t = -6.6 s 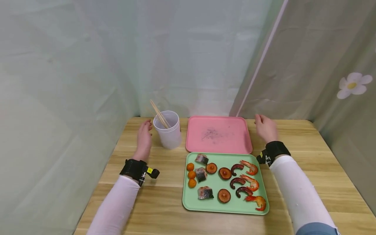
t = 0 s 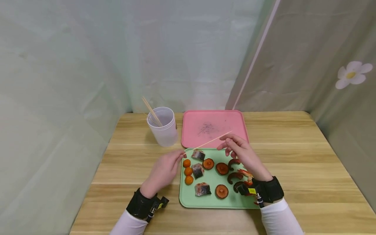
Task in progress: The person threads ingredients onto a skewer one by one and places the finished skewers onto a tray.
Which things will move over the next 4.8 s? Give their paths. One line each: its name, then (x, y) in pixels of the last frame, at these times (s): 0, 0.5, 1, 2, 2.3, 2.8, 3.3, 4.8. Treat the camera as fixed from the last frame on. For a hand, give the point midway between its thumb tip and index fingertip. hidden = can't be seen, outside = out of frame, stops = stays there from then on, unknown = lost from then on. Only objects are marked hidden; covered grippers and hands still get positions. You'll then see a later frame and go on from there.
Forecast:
wooden skewer: (206, 143) (202, 142) (203, 143) (206, 149) (210, 149) stops
orange shrimp: (248, 162) (248, 162) (248, 161) (251, 152) (247, 137) (242, 137) (237, 138) (235, 141)
left hand: (178, 156) (176, 156) (177, 157) (179, 160) (182, 163) stops
right hand: (218, 140) (234, 140) (241, 158) (244, 152) (239, 138) (236, 139) (232, 141) (228, 146)

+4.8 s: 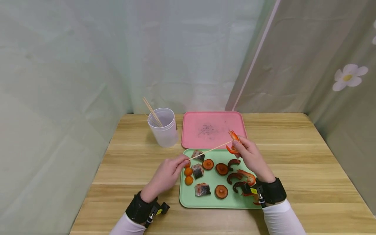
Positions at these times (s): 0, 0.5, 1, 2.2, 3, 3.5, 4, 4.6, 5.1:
wooden skewer: (211, 149) (216, 152) (221, 156) (219, 155) (217, 151) (215, 150) (213, 148) stops
orange shrimp: (234, 141) (221, 150) (204, 161) (203, 161) (202, 160) (201, 160) (199, 158) stops
left hand: (183, 164) (186, 166) (191, 169) (191, 168) (188, 167) (187, 166) (185, 165) stops
right hand: (228, 146) (216, 158) (199, 171) (197, 171) (200, 166) (218, 156) (236, 155) (245, 172) (245, 178)

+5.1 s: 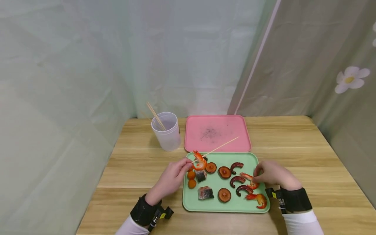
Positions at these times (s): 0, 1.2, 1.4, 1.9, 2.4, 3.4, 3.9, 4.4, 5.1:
wooden skewer: (214, 149) (215, 150) (214, 150) (215, 150) (217, 154) (221, 158) stops
orange shrimp: (200, 160) (201, 160) (201, 160) (201, 161) (203, 163) (205, 167) stops
orange shrimp: (251, 180) (251, 172) (252, 170) (251, 156) (254, 148) (248, 147) stops
left hand: (187, 166) (186, 166) (186, 166) (186, 167) (189, 169) (191, 173) stops
right hand: (248, 180) (247, 175) (248, 174) (246, 158) (248, 150) (243, 151) (242, 151) stops

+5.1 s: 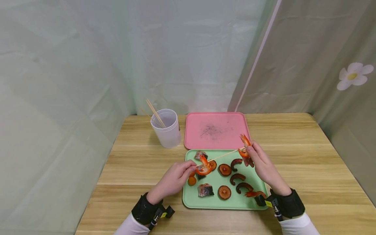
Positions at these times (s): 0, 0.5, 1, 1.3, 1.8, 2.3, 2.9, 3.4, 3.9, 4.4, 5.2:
wooden skewer: (222, 157) (221, 157) (222, 158) (221, 157) (224, 161) (223, 162) (222, 164) (223, 158) (213, 143) (215, 143) (211, 141)
orange shrimp: (205, 165) (204, 165) (204, 166) (205, 165) (208, 168) (207, 168) (208, 170) (207, 167) (199, 158) (200, 158) (197, 157)
orange shrimp: (246, 145) (245, 148) (244, 149) (244, 146) (227, 159) (226, 159) (221, 162) (219, 159) (209, 147) (209, 147) (207, 145)
left hand: (191, 171) (190, 171) (191, 171) (190, 170) (193, 172) (192, 173) (195, 174) (192, 171) (186, 162) stops
right hand: (240, 150) (238, 153) (237, 154) (239, 148) (223, 161) (219, 165) (214, 167) (214, 163) (223, 158) (239, 168) (249, 187)

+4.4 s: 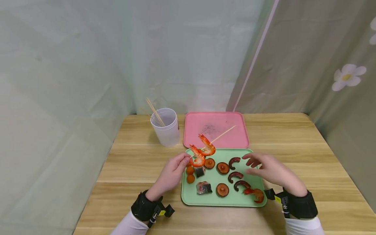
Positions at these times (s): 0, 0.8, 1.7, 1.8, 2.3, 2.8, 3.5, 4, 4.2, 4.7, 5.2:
orange shrimp with yellow patch: (257, 194) (257, 194) (254, 193) (254, 193) (257, 191) (253, 166) (245, 130) (239, 130) (240, 131) (242, 131) (238, 130)
right hand: (237, 166) (247, 184) (248, 195) (249, 195) (252, 194) (245, 167) (239, 132) (235, 135) (235, 136) (235, 136) (231, 138)

